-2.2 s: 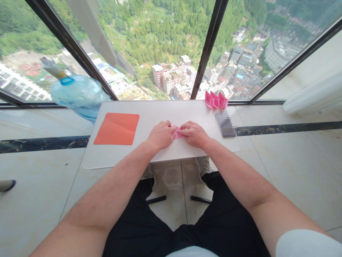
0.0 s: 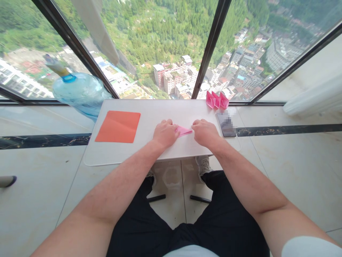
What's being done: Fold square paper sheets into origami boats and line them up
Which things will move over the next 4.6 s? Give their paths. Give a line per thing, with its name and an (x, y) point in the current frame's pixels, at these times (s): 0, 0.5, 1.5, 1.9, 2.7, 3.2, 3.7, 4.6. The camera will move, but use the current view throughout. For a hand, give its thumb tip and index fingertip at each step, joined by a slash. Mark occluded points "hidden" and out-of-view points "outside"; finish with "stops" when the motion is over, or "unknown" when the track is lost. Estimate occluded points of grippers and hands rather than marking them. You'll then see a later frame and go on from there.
left hand: (179, 131)/(177, 131) (182, 131)/(182, 128) (178, 133)/(172, 130) (176, 134)/(175, 130) (172, 131)/(173, 132) (172, 132)/(171, 130) (175, 131)/(172, 132) (175, 130)/(171, 132)
right hand: (196, 132)/(192, 133) (189, 132)/(183, 129) (193, 130)/(189, 128) (182, 134)/(183, 134) (179, 147)/(177, 139) (182, 137)/(183, 138) (182, 134)/(182, 135) (180, 137)/(179, 133)

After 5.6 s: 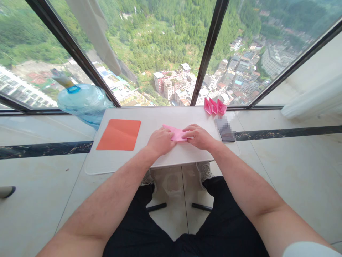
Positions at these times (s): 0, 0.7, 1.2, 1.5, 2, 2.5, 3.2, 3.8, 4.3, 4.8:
left hand: (176, 140)/(172, 139) (174, 142)/(174, 144) (175, 144)/(174, 144) (175, 145)/(174, 145) (175, 140)/(178, 140) (179, 138)/(179, 136) stops
right hand: (186, 140)/(182, 139) (184, 133)/(184, 135) (183, 132)/(183, 133) (182, 132)/(183, 133) (182, 132)/(183, 133) (182, 133)/(184, 132) (188, 132)/(191, 132) (186, 132)/(189, 132) (183, 135)/(187, 132) (189, 130)/(191, 130)

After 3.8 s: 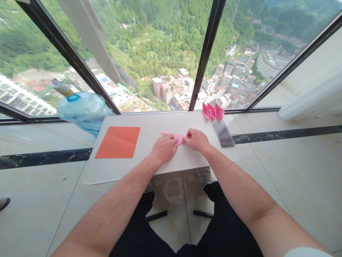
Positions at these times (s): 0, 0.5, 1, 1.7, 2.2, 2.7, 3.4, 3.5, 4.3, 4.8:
pink paper sheet: (178, 139) (178, 139) (179, 139) (177, 139) (175, 139) (173, 144) stops
left hand: (179, 143)/(177, 143) (179, 143)/(177, 143) (178, 143)/(177, 142) (171, 145)/(176, 145) (170, 142)/(171, 132) (167, 142)/(169, 138) (164, 139)/(167, 140) (164, 140)/(167, 139) (166, 141)/(168, 140) (167, 142)/(169, 141)
right hand: (185, 137)/(188, 137) (182, 140)/(187, 137) (188, 135)/(191, 135) (178, 143)/(183, 143) (180, 142)/(179, 132) (179, 142)/(175, 135) (176, 142)/(172, 141) stops

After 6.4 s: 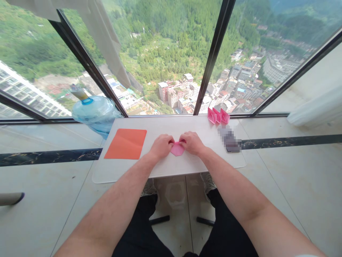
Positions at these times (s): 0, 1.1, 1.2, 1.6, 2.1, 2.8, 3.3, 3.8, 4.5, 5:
left hand: (171, 143)/(173, 145) (164, 144)/(167, 145) (164, 144)/(168, 145) (164, 145)/(167, 148) (172, 150)/(173, 143) (172, 150)/(172, 151) (178, 152)/(179, 146) (180, 153)/(181, 147) (179, 153)/(181, 144) (180, 152)/(180, 148)
right hand: (181, 142)/(180, 143) (179, 142)/(178, 144) (179, 142)/(179, 144) (184, 144)/(182, 146) (184, 145)/(182, 146) (185, 147)/(183, 148) (194, 145)/(190, 145) (188, 145)/(187, 146) (186, 143)/(187, 146) (189, 145)/(188, 147)

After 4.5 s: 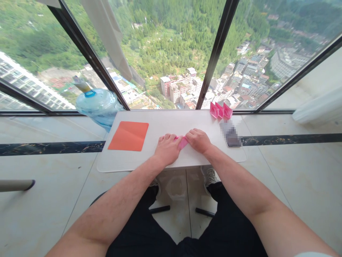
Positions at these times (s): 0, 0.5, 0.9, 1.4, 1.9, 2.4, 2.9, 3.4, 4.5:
pink paper sheet: (182, 141) (182, 141) (181, 141) (180, 141) (179, 141) (179, 142) (180, 141) (176, 135) (179, 147)
left hand: (180, 146)/(182, 137) (181, 145)/(181, 141) (180, 145)/(180, 143) (179, 147)/(180, 142) (181, 150)/(179, 141) (181, 151)/(173, 139) (181, 148)/(176, 135) (178, 144)/(177, 145) (172, 140)/(175, 142)
right hand: (187, 137)/(188, 140) (190, 139)/(189, 141) (191, 140)/(190, 143) (187, 143)/(184, 139) (187, 147)/(187, 145) (190, 144)/(189, 141) (192, 141)/(190, 137) (193, 139)/(190, 129) (184, 141)/(183, 142)

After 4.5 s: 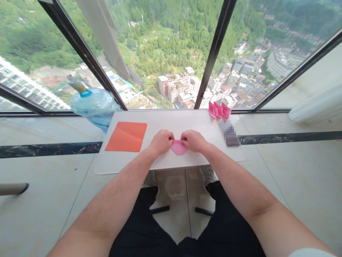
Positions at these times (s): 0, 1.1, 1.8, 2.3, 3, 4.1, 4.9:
left hand: (171, 140)/(174, 142) (171, 152)/(172, 148) (186, 160)/(180, 144) (186, 157)/(182, 143) (181, 150)/(184, 148) (183, 149)/(186, 145) (182, 151)/(186, 142)
right hand: (184, 141)/(182, 142) (189, 146)/(187, 148) (189, 146)/(183, 143) (198, 144)/(193, 136) (193, 143)/(191, 143) (193, 143)/(192, 145) (194, 145)/(189, 143)

